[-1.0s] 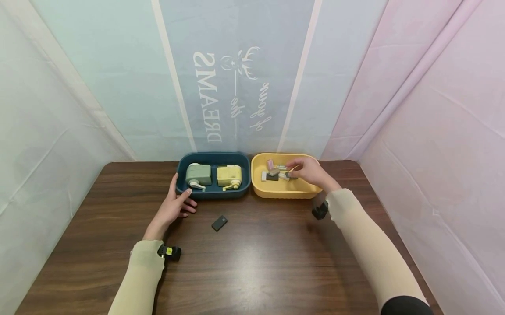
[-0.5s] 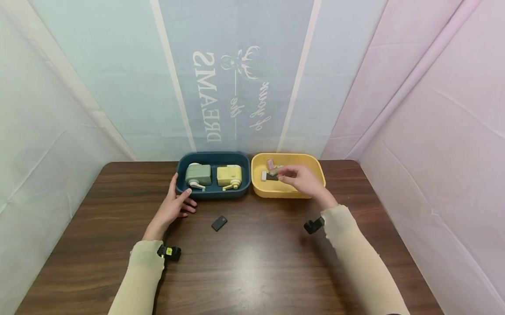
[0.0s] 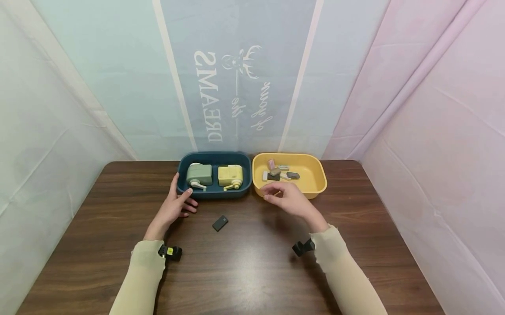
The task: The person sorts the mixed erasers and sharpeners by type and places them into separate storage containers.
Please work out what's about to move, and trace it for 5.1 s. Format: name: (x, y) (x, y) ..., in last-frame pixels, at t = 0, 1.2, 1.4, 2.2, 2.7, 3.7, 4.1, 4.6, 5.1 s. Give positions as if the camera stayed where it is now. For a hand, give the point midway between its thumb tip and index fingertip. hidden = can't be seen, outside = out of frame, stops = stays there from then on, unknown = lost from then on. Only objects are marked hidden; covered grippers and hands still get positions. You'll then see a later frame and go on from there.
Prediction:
black rectangular eraser: (220, 223) (220, 223) (219, 224) (219, 227) (232, 219) (267, 196) (269, 196) (277, 187) (285, 176)
right hand: (266, 195) (228, 226) (226, 225) (226, 227) (240, 221) (276, 199) (278, 198) (286, 190) (293, 179)

